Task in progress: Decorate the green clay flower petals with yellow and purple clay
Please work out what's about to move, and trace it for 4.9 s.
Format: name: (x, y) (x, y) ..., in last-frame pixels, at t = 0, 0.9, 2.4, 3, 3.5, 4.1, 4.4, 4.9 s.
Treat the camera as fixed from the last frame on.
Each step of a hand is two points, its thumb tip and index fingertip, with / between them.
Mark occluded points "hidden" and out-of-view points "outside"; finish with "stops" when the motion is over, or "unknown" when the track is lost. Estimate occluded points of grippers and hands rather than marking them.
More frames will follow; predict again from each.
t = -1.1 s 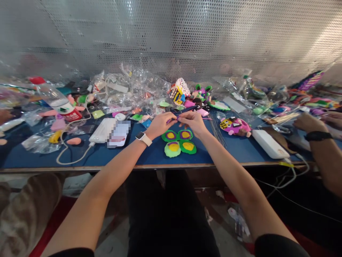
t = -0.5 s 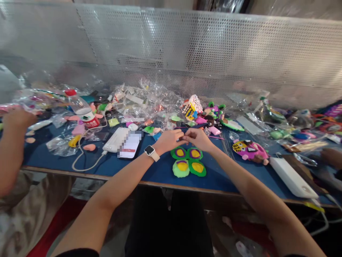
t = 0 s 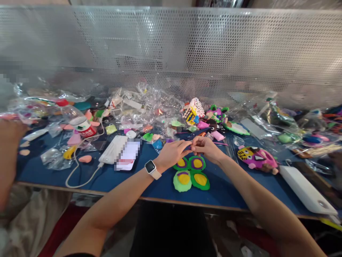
small purple clay strip: (191, 146) (189, 144) (188, 146) (186, 147) (186, 148) (181, 160) (164, 179) (172, 185)
left hand: (191, 150)/(191, 145) (188, 147)/(189, 144) (191, 149)/(191, 144) (190, 150)/(190, 145) (190, 149)/(190, 146) (175, 159)/(179, 162) (173, 176)/(172, 178) (179, 182)/(180, 185)
right hand: (190, 149)/(193, 146) (189, 145)/(193, 145) (190, 149)/(196, 145) (189, 150)/(195, 146) (189, 150)/(194, 146) (185, 162)/(185, 161) (182, 181)/(178, 182) (181, 179)/(178, 172)

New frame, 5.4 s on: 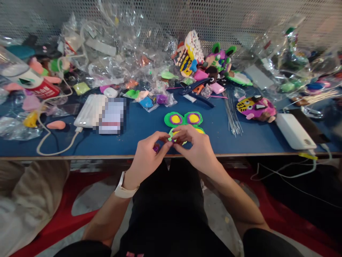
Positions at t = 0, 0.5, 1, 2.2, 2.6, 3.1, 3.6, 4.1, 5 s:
small purple clay strip: (162, 145) (163, 140) (163, 137) (169, 133) (168, 136) (171, 137) stops
left hand: (170, 142)/(170, 141) (172, 138)/(175, 138) (173, 134)/(175, 135) (170, 131)/(173, 132) (177, 137)/(177, 132) (178, 138)/(174, 137) (171, 135)/(174, 132) (179, 153)/(181, 138) (172, 146)/(165, 134)
right hand: (173, 144)/(172, 133) (179, 140)/(174, 139) (180, 140)/(177, 138) (180, 148)/(173, 145) (181, 148)/(175, 142) (185, 143)/(185, 132) (181, 143)/(183, 130) (176, 160)/(171, 162) (210, 130)/(208, 131)

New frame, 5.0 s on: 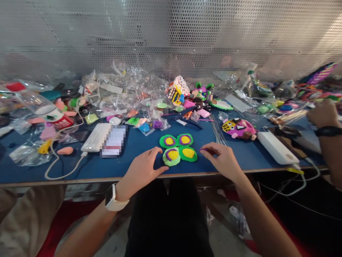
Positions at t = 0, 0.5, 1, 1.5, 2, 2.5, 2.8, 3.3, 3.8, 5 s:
left hand: (168, 165)/(161, 155) (158, 143)/(161, 145) (160, 144)/(163, 136) (167, 149)/(167, 134) (168, 145)/(169, 134) (179, 162)/(177, 141) (176, 161)/(175, 143) (179, 163)/(178, 150) (179, 159)/(177, 155) (181, 164)/(181, 152)
right hand: (200, 149)/(200, 150) (200, 143)/(198, 146) (193, 161)/(193, 148) (186, 159)/(191, 146) (186, 157)/(191, 146) (189, 158)/(192, 148) stops

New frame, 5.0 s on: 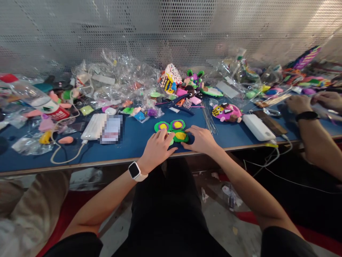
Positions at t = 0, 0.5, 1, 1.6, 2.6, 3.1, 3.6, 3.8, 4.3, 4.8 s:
left hand: (174, 147)/(173, 136) (173, 146)/(172, 134) (173, 147)/(170, 133) (173, 147)/(170, 134) (159, 123)/(159, 124) (162, 122)/(153, 120) (163, 122)/(159, 122) (163, 121)/(158, 120) (167, 123)/(159, 122) (167, 129)/(159, 127)
right hand: (182, 142)/(184, 133) (182, 141)/(185, 133) (182, 142)/(186, 133) (183, 140)/(187, 131) (182, 141)/(186, 131) (180, 140)/(185, 130) (181, 119)/(182, 122) (180, 115)/(182, 121) (176, 115)/(182, 120) (173, 118)/(180, 122)

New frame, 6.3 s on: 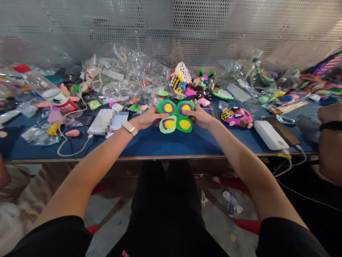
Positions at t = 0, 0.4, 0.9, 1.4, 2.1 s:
green clay flower with yellow and purple spots: (176, 116) (174, 125) stops
left hand: (172, 117)/(165, 119) (167, 127)/(153, 126) (156, 116)/(162, 108) (161, 111)/(160, 105) (164, 108)/(170, 102)
right hand: (178, 113)/(180, 111) (181, 113)/(189, 118) (179, 111)/(179, 111) (167, 122)/(174, 120) (175, 108)/(174, 106)

